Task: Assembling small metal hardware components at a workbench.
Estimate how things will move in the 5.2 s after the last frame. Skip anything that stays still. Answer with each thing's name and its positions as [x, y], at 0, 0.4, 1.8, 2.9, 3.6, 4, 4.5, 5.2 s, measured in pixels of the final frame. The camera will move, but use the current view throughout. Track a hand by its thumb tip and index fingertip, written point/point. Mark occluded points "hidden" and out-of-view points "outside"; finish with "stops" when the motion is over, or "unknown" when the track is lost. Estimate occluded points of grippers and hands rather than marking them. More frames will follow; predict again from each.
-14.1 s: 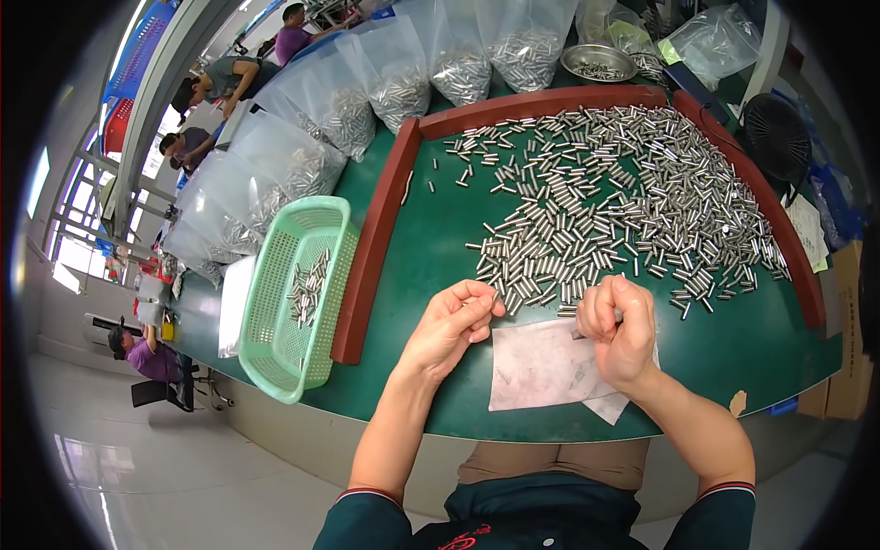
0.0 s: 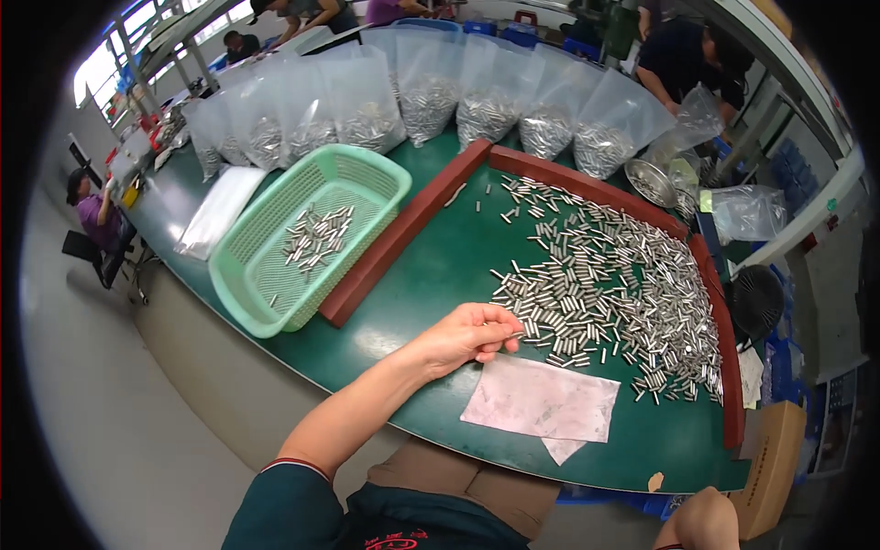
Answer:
left hand: [513, 328]/[519, 332] [516, 322]/[520, 325] [508, 323]/[517, 317] [510, 348]/[503, 338] [507, 323]/[509, 326] [508, 319]/[514, 324] [502, 336]/[495, 330] [505, 333]/[499, 333]

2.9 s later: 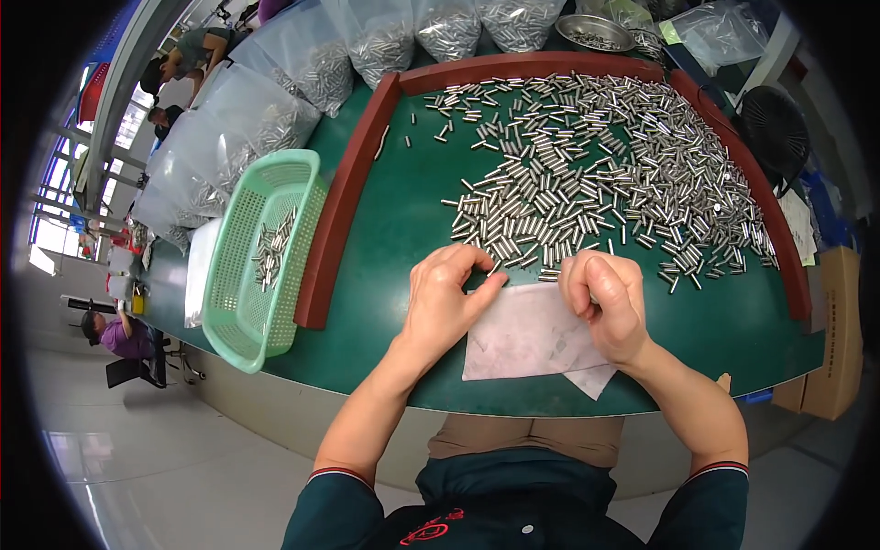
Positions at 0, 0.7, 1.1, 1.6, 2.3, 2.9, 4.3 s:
small metal pin: [494, 269] [483, 254] [477, 254] hidden hidden hidden hidden
left hand: [492, 277]/[479, 269] [469, 254]/[475, 254] [469, 248]/[481, 249] [477, 267]/[467, 263] [478, 263]/[473, 266] [463, 249]/[476, 250] [470, 258]/[479, 252]

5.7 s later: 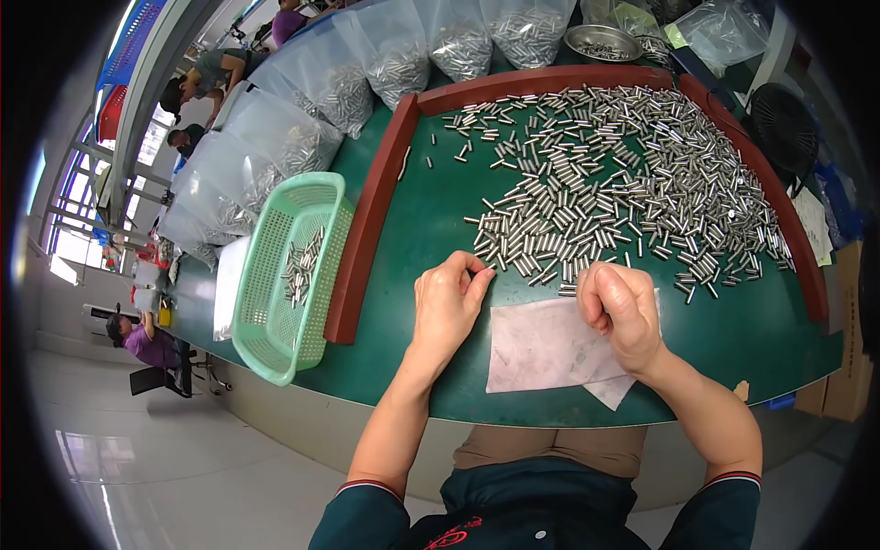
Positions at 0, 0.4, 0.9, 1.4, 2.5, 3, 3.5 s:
left hand: [487, 274]/[472, 275] [486, 272]/[495, 271] [454, 245]/[476, 262] [485, 264]/[477, 255] [488, 268]/[497, 262] [484, 264]/[499, 265] [481, 267]/[483, 254]

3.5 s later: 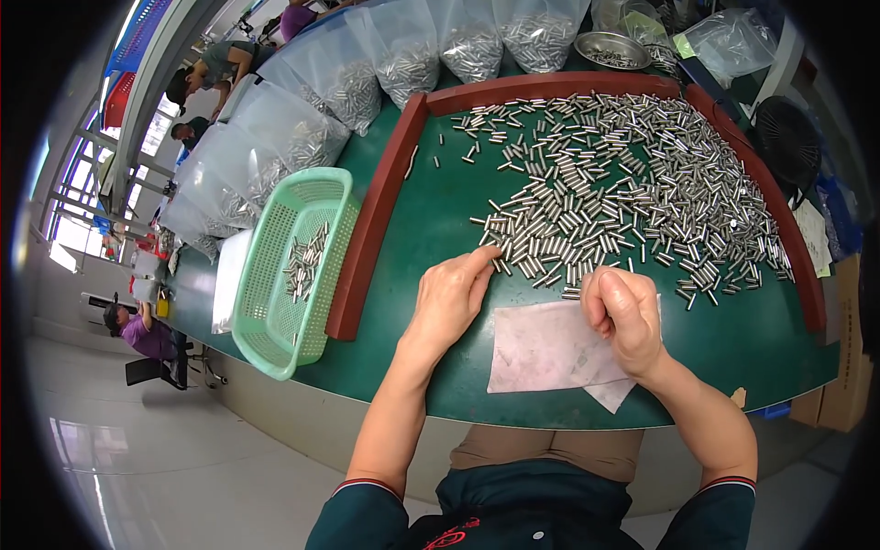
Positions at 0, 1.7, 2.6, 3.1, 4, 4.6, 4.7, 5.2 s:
small metal pin: hidden [505, 265] [482, 258] [476, 256] hidden hidden hidden hidden
left hand: [485, 268]/[488, 255] [491, 268]/[491, 259] [472, 253]/[482, 253] [467, 251]/[486, 250] [439, 263]/[440, 235] [423, 261]/[422, 230] [442, 257]/[438, 227] [477, 254]/[474, 247]

